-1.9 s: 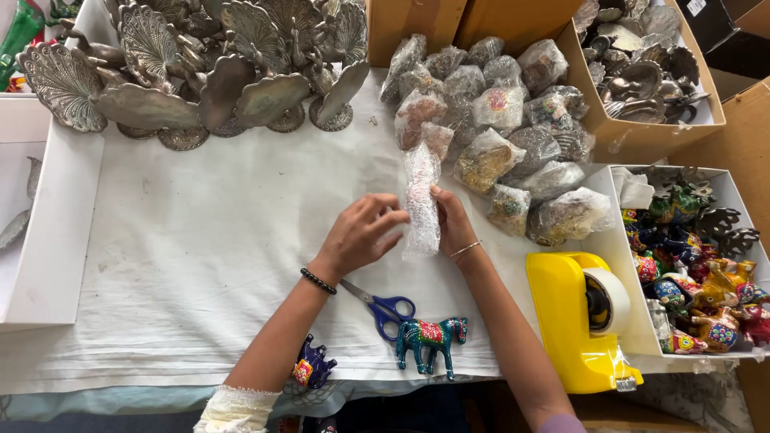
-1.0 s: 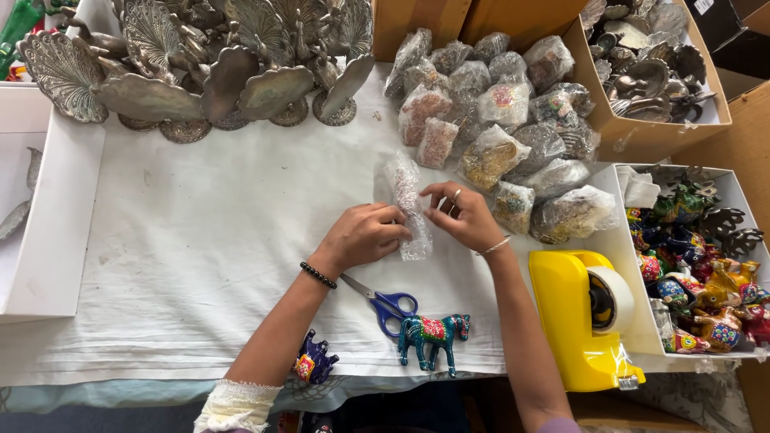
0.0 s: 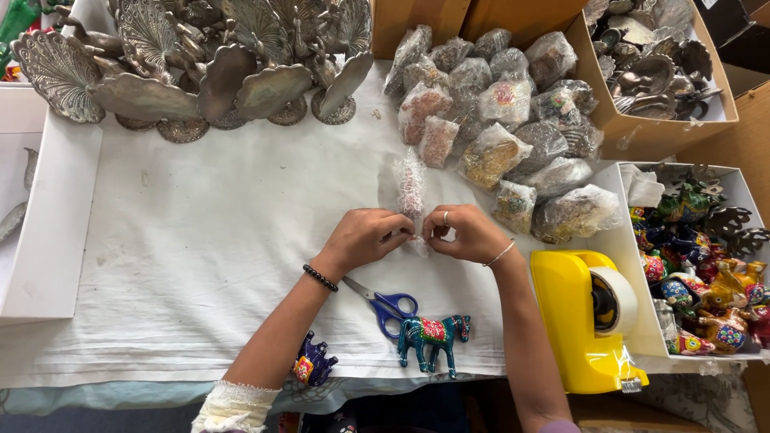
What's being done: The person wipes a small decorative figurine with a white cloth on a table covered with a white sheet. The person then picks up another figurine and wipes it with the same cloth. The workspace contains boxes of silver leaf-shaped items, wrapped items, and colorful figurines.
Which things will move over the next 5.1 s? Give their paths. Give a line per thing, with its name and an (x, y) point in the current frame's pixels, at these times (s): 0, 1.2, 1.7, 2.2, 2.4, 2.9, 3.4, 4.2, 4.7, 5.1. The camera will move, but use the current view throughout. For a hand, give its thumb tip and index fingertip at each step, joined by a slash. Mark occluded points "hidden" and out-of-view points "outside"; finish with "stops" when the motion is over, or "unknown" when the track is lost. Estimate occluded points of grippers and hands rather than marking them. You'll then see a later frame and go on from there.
bubble-wrapped reddish figurine: (410, 196) (410, 186) (411, 182) (405, 191) (400, 192) (400, 191) (399, 190) stops
left hand: (409, 238)/(408, 231) (408, 225)/(402, 209) (412, 227)/(407, 215) (416, 232)/(401, 186) (413, 228)/(397, 185) (411, 229)/(395, 189) (413, 229)/(399, 188) (412, 228)/(396, 191) (410, 228)/(397, 185) (408, 225)/(396, 183)
right hand: (431, 245)/(429, 237) (409, 216)/(422, 178) (421, 210)/(436, 163) (422, 220)/(430, 174) (451, 217)/(463, 185) (636, 346)/(649, 339) (651, 366)/(670, 356) (654, 402)/(666, 411) (632, 391)/(646, 404) unknown

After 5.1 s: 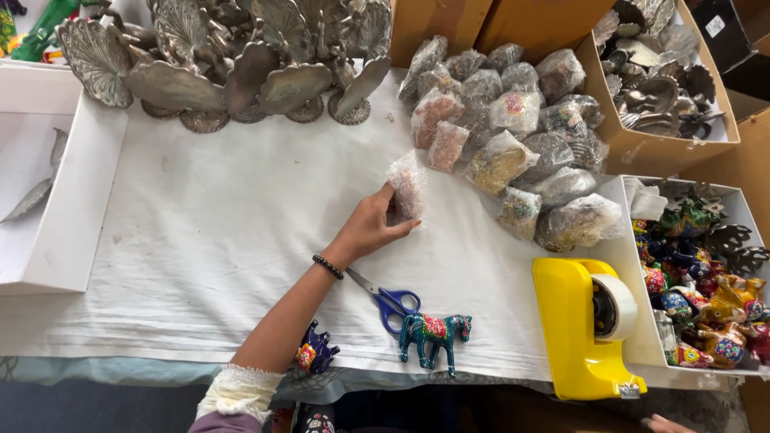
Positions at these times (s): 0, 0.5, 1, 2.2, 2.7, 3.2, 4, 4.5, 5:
bubble-wrapped reddish figurine: (407, 186) (403, 175) (409, 184) (415, 213) (414, 212) (416, 209) (417, 217) (420, 217) (427, 215)
left hand: (417, 224)/(407, 184) (415, 211)/(404, 186) (414, 226)/(406, 182) (411, 214)/(419, 201) (411, 211)/(418, 199) (408, 206)/(417, 193) (407, 210)/(422, 202) (407, 212)/(419, 201) (411, 218)/(411, 209)

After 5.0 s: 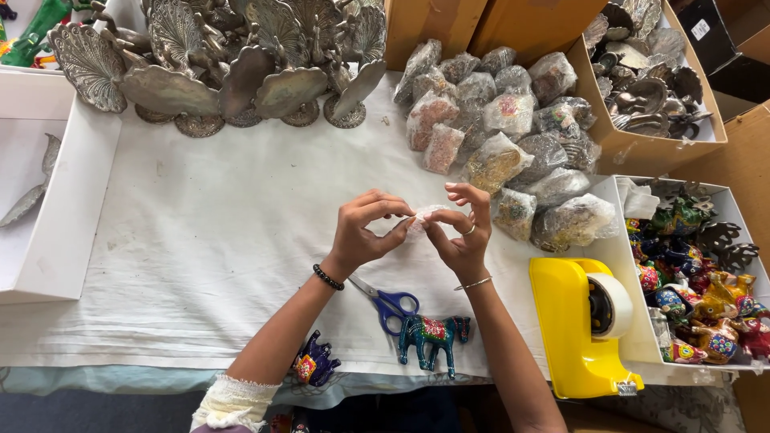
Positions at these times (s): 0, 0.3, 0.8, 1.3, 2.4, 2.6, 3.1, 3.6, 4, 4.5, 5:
bubble-wrapped reddish figurine: (425, 219) (421, 220) (414, 219) (427, 224) (409, 221) (411, 221) (409, 220) (416, 219) (414, 219) (413, 222) (417, 216)
left hand: (408, 223)/(408, 214) (404, 210)/(404, 206) (378, 188)/(385, 186) (425, 243)/(430, 207) (409, 220)/(415, 209) (411, 222)/(418, 206) (410, 218)/(413, 204) (403, 212)/(413, 202) (413, 217)/(421, 199) (411, 220)/(418, 204) (418, 219)/(416, 200)
right hand: (421, 222)/(429, 216) (418, 224)/(425, 221) (415, 227)/(418, 229) (426, 221)/(438, 211) (428, 220)/(434, 205) (426, 221)/(433, 209) (422, 220)/(425, 204) (429, 211)/(428, 201) (430, 214)/(428, 203) (424, 220)/(424, 208) (453, 253)/(452, 231)

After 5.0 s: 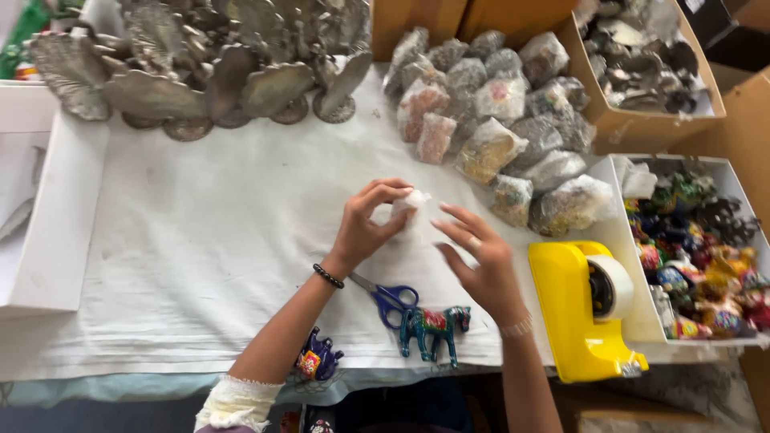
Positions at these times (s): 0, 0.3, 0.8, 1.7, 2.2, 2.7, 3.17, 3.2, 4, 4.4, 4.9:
right hand: (446, 244)/(444, 222) (636, 347)/(642, 334) (655, 336)/(648, 338) (701, 397)/(676, 385) (649, 385)/(673, 383) (648, 385)/(655, 373) (630, 381)/(645, 370) (630, 382)/(643, 372) (657, 384)/(665, 391) (453, 219)/(453, 197) (420, 203)/(419, 181)

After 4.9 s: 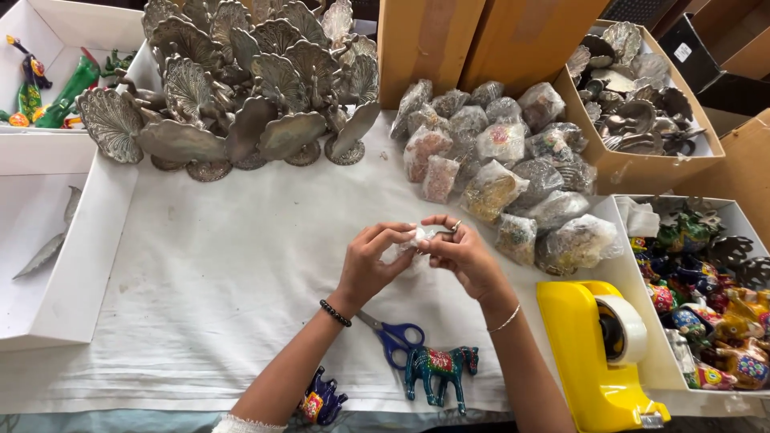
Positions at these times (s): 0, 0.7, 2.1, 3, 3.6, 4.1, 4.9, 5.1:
bubble-wrapped reddish figurine: (411, 245) (411, 247) (407, 252) (407, 253) (405, 255) (399, 256) (405, 229) (391, 216)
left hand: (413, 253)/(409, 241) (393, 255)/(406, 235) (408, 245)/(407, 224) (414, 248)/(411, 228) (409, 244)/(404, 230) (391, 239)/(390, 215) (404, 234)/(397, 207) (393, 223)/(386, 197)
right hand: (427, 242)/(427, 222) (418, 243)/(425, 231) (426, 238)/(428, 236) (449, 232)/(426, 241) (461, 218)/(427, 238) (417, 248)/(413, 216) (434, 238)/(418, 219) (445, 222)/(420, 221)

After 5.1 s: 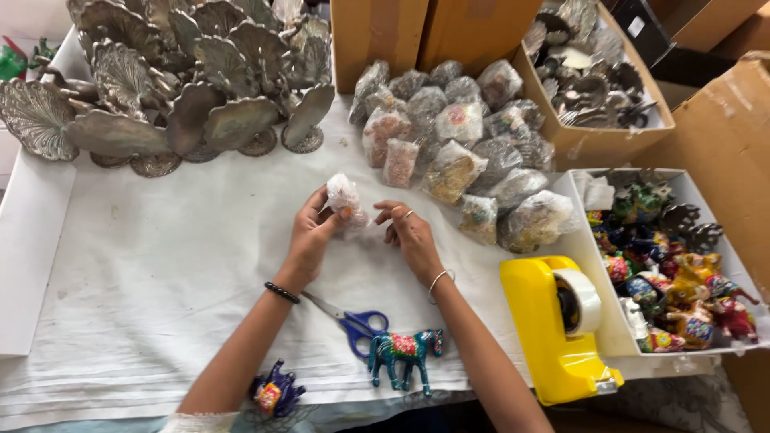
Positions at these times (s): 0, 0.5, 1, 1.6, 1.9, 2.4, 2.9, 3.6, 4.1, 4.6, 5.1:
bubble-wrapped reddish figurine: (345, 203) (426, 115) (431, 96) (433, 101) (435, 100) (438, 104) (428, 101) stops
small white cloth: (596, 191) (596, 191) (596, 191) (596, 191) (596, 191) (596, 191) (596, 191) (596, 191) (594, 211) (418, 216) (415, 202)
left hand: (349, 210)/(343, 184) (422, 126)/(418, 91) (429, 92)/(424, 62) (416, 96)/(420, 82) (419, 98)/(421, 85) (430, 86)/(439, 79) (554, 193)/(579, 198) (579, 231)/(606, 215) (569, 211)/(575, 197) (392, 224)/(402, 218) (546, 207)/(572, 190)
right hand: (400, 208)/(378, 207) (382, 213)/(375, 217) (375, 222)/(371, 225) (373, 224)/(372, 226) (373, 224)/(372, 225) (374, 222)/(373, 223) (370, 229)/(373, 225) (372, 219)/(369, 222) (377, 212)/(370, 215) (375, 239)/(373, 220) (413, 203)/(408, 195)

